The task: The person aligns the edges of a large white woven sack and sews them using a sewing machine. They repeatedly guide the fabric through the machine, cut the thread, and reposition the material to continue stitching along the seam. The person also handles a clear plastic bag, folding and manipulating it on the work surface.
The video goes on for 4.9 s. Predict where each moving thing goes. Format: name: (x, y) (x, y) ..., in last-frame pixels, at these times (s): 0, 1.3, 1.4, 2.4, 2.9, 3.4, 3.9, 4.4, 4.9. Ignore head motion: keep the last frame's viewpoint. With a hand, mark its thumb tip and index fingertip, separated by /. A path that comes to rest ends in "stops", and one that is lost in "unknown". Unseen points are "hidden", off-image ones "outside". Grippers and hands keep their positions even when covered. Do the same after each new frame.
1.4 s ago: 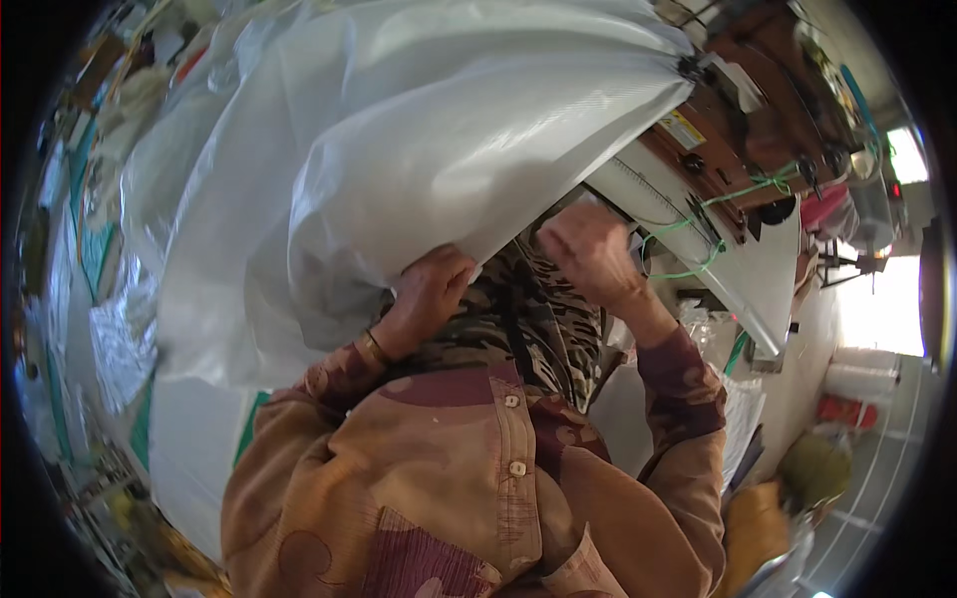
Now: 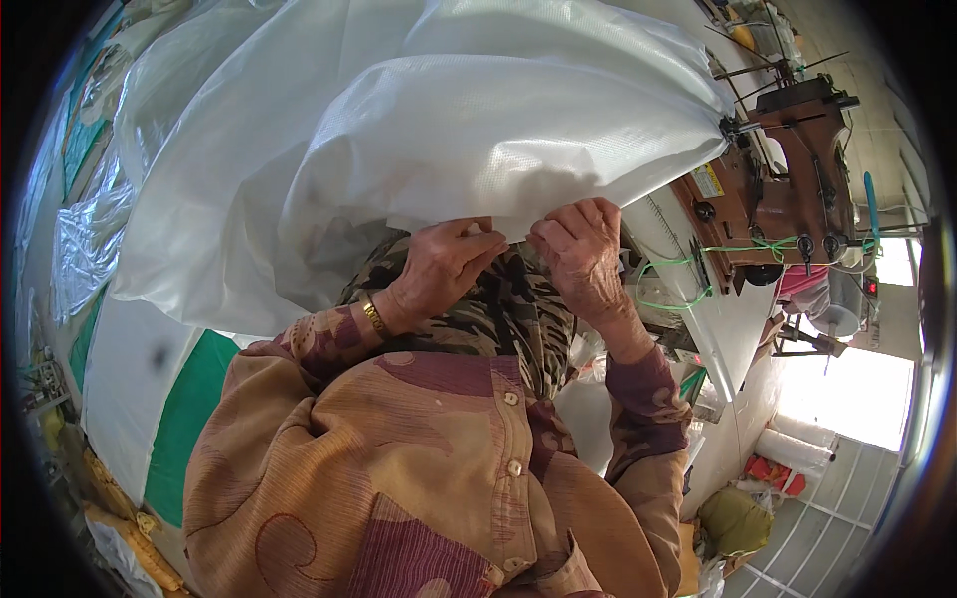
large white woven sack: (419, 149) (470, 131) (472, 121) (590, 70) (524, 86) (533, 98) (532, 110) (557, 116) (587, 117)
left hand: (496, 245)/(503, 234) (495, 280)/(533, 258) (497, 286)/(536, 265) (645, 182)/(648, 183) (576, 207)/(590, 167) (451, 189)/(448, 197) (492, 233)/(512, 199) (591, 247)/(589, 231) (598, 240)/(590, 243)
right hand: (538, 241)/(542, 232) (661, 170)/(686, 166) (665, 164)/(691, 162) (671, 157)/(676, 170) (679, 168)/(670, 163) (624, 215)/(632, 210) (623, 258)/(607, 257) (589, 279)/(602, 295) (550, 285)/(575, 278)

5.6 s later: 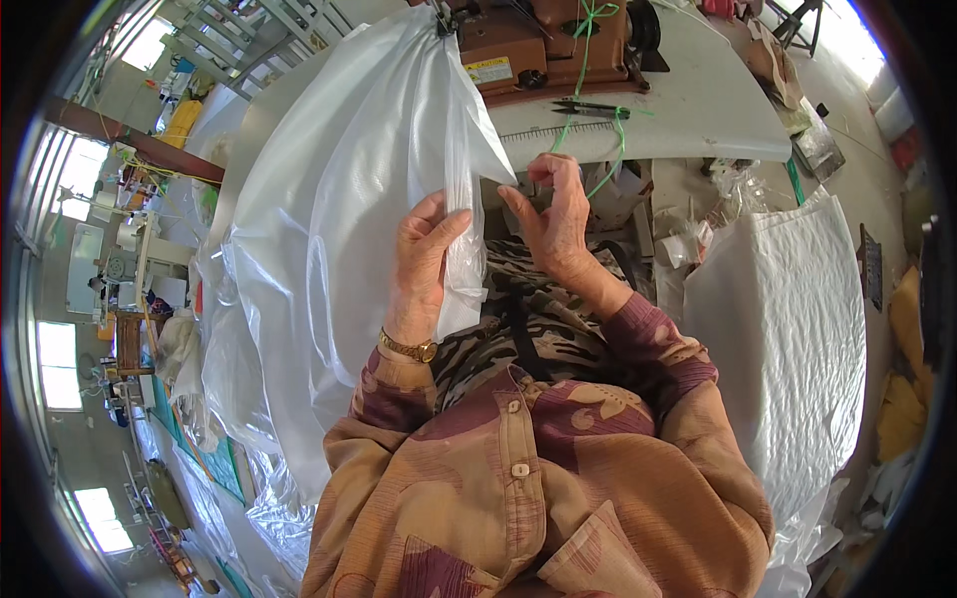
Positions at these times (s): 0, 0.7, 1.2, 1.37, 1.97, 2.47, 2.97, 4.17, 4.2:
large white woven sack: (351, 202) (327, 223) (344, 212) (318, 135) (327, 234) (329, 264) (329, 273) (330, 171) (330, 171)
left hand: (465, 213)/(464, 190) (451, 191)/(456, 179) (376, 123)/(371, 137) (398, 145)/(390, 152) (449, 192)/(448, 200) (461, 197)/(435, 178) (443, 200)/(428, 168) (464, 122)/(460, 113) (463, 113)/(458, 106)
right hand: (508, 186)/(527, 175) (464, 198)/(453, 180) (370, 185)/(358, 163) (324, 252)/(300, 227) (460, 171)/(442, 164) (470, 183)/(457, 180) (455, 150)/(442, 148) (474, 81)/(453, 61) (473, 81)/(452, 59)

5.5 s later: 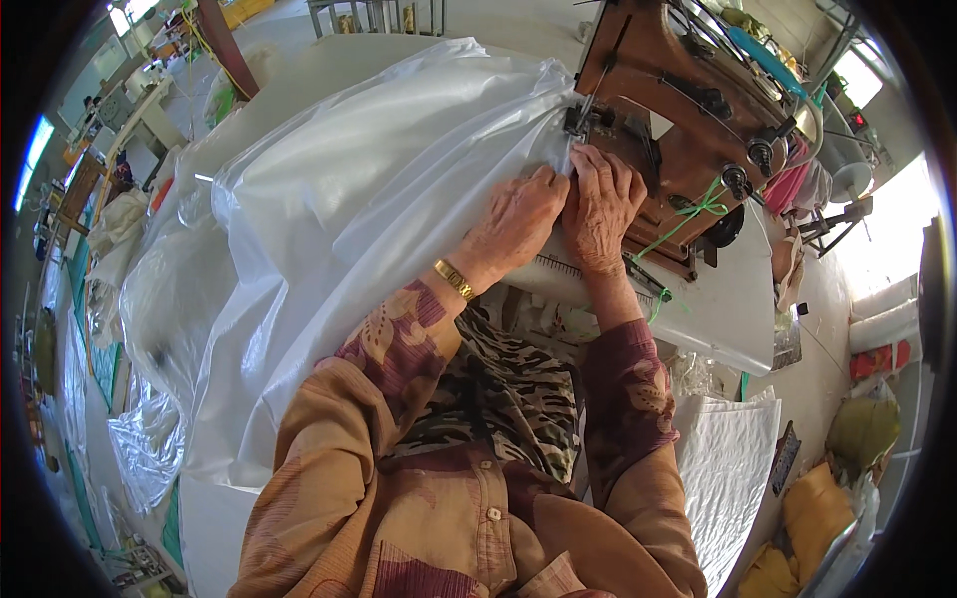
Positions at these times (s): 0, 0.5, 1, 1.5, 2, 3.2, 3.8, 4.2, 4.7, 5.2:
large white woven sack: (366, 202) (365, 203) (398, 193) (415, 192) (411, 200) (395, 201) (351, 232) (281, 216) (189, 224) (226, 183)
left hand: (547, 200)/(551, 190) (550, 185)/(553, 177) (418, 119)/(407, 100) (430, 142)/(414, 125) (432, 139)/(416, 122) (330, 171)/(324, 172) (242, 188)/(222, 149) (379, 395)/(372, 364) (122, 267)/(107, 249) (65, 220)/(55, 208)
right hand: (573, 180)/(577, 150) (570, 180)/(576, 150) (601, 91)/(608, 59) outside outside (573, 147)/(602, 144) (403, 311)/(399, 290) (315, 187)/(319, 158) (333, 278)/(357, 217) (421, 266)/(407, 265)

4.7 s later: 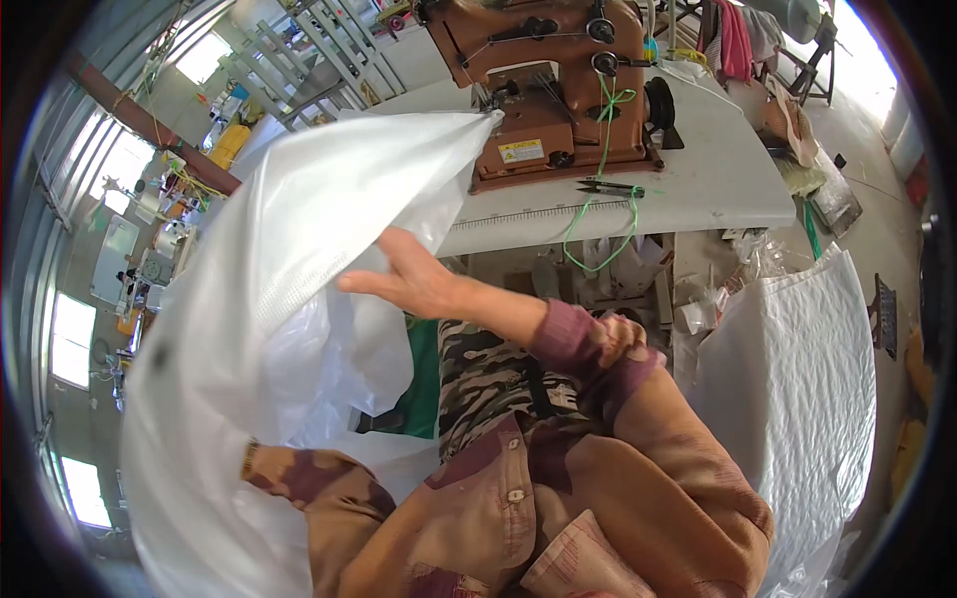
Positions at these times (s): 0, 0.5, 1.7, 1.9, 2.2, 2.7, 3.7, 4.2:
large white woven sack: (254, 299) (271, 269) (368, 306) (374, 303) (374, 302) (368, 292) (357, 290) (361, 288)
left hand: (215, 357)/(198, 351) (156, 337)/(143, 333) (445, 454)/(446, 434) (453, 384)/(430, 349) (403, 361)/(400, 351) (336, 342)/(343, 339) (407, 285)/(403, 287) (423, 284)/(419, 281)
right hand: (340, 277)/(347, 241) (430, 268)/(424, 274) (508, 109)/(514, 111) (512, 105)/(511, 105) (495, 162)/(486, 149) (465, 253)/(445, 278) (472, 265)/(477, 271) (442, 319)/(449, 328)

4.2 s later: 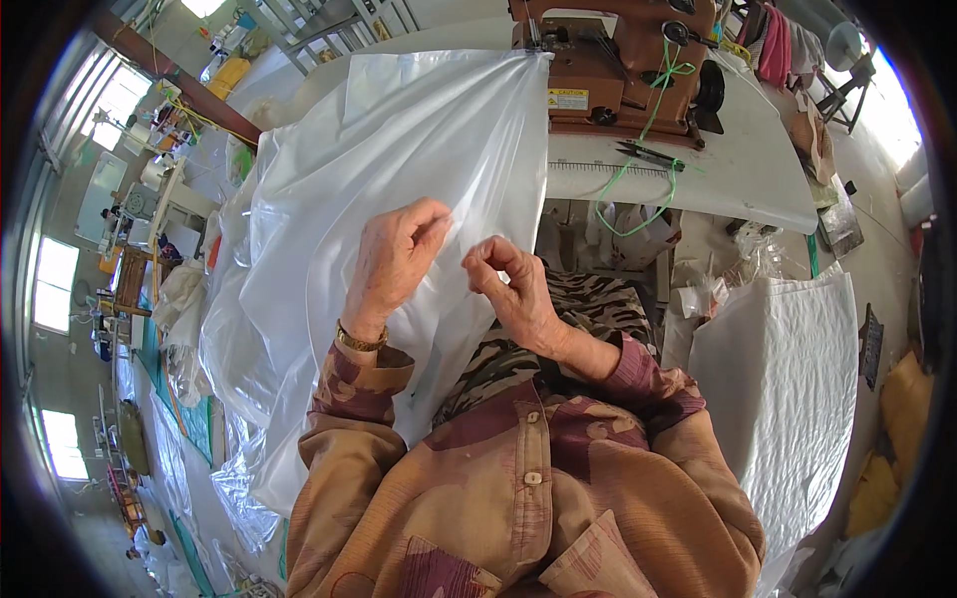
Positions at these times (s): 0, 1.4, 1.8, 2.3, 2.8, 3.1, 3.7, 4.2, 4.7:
large white woven sack: (374, 217) (397, 193) (360, 190) (358, 174) (348, 183) stops
thin metal blade tool: hidden (605, 50) (605, 50) (605, 50) (605, 50) (604, 43) (571, 94) (549, 96) (546, 100)
left hand: (446, 220)/(442, 216) (503, 243)/(484, 247) (502, 91)/(511, 73) (547, 83)/(531, 69) (526, 81)/(529, 79) (525, 82)/(527, 81) (528, 79)/(538, 66) stops
right hand: (463, 262)/(468, 272) (516, 243)/(518, 232) (519, 188)/(519, 179) (511, 188)/(509, 178) (618, 88)/(628, 73) (610, 78)/(612, 73) (581, 124)/(577, 101) (559, 105)/(555, 96) (553, 93)/(552, 90)

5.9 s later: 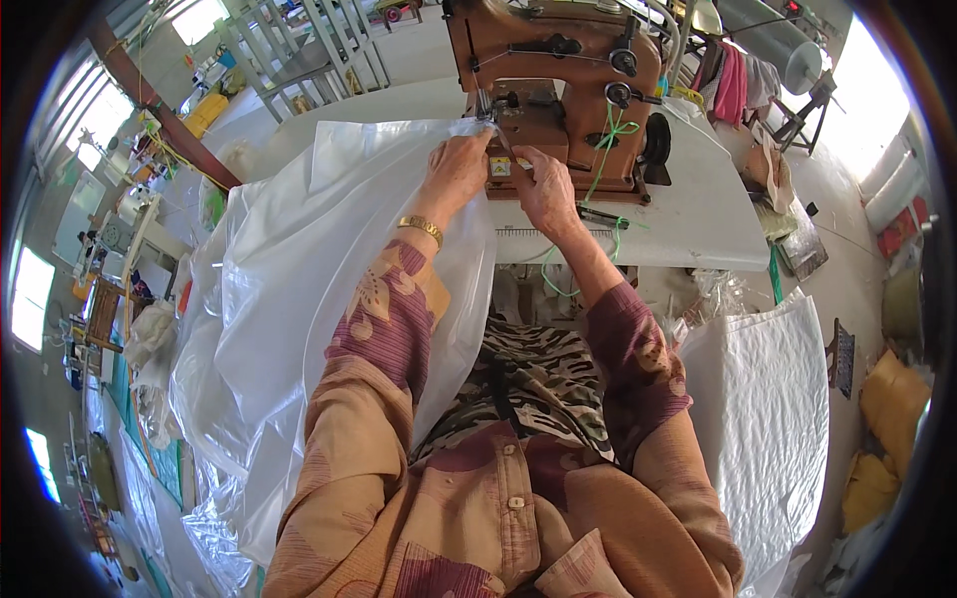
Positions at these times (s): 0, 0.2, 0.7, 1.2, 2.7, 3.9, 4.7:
large white woven sack: (314, 262) (316, 266) (325, 268) (324, 267) (323, 282) (323, 285) (322, 293)
right hand: (512, 166)/(514, 152) (516, 167)/(516, 149) (520, 163)/(519, 148) (501, 164)/(505, 153) (530, 166)/(518, 138) (519, 155)/(503, 130) (468, 56)/(469, 37)

